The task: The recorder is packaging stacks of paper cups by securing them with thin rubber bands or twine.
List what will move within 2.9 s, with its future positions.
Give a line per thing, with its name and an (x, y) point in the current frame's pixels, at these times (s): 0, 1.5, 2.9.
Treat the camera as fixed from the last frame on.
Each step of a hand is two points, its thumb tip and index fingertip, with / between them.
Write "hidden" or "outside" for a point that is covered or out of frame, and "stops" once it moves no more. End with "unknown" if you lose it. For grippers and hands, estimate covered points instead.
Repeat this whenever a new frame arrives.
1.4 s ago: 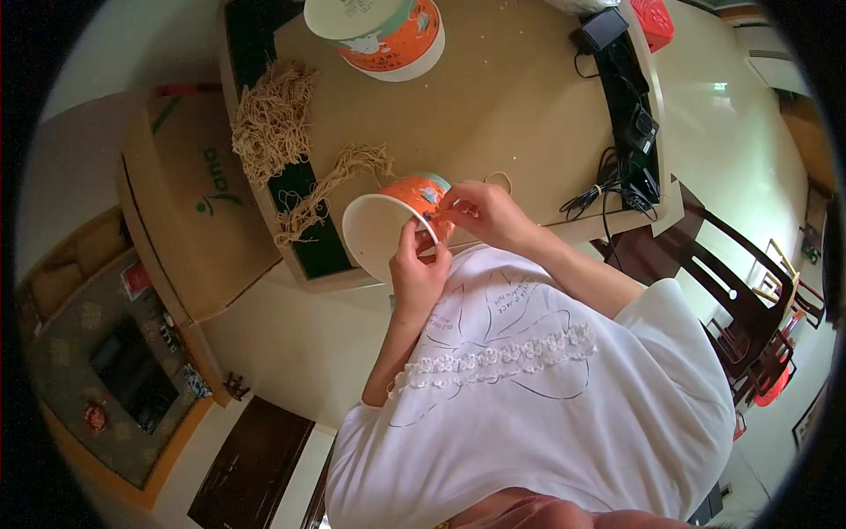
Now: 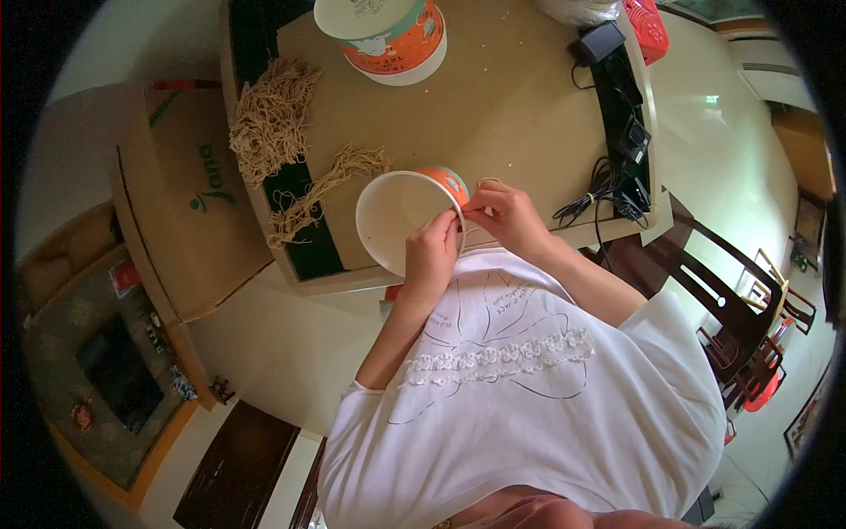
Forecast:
orange and white paper cup: (411, 220) (444, 216) (444, 216)
piece of tan twine: (489, 181) (491, 149) (487, 214)
left hand: (454, 222)/(455, 215) (468, 221)/(459, 208) (472, 234)/(471, 233)
right hand: (469, 215)/(467, 209) (507, 200)/(504, 195) (491, 232)/(487, 227)

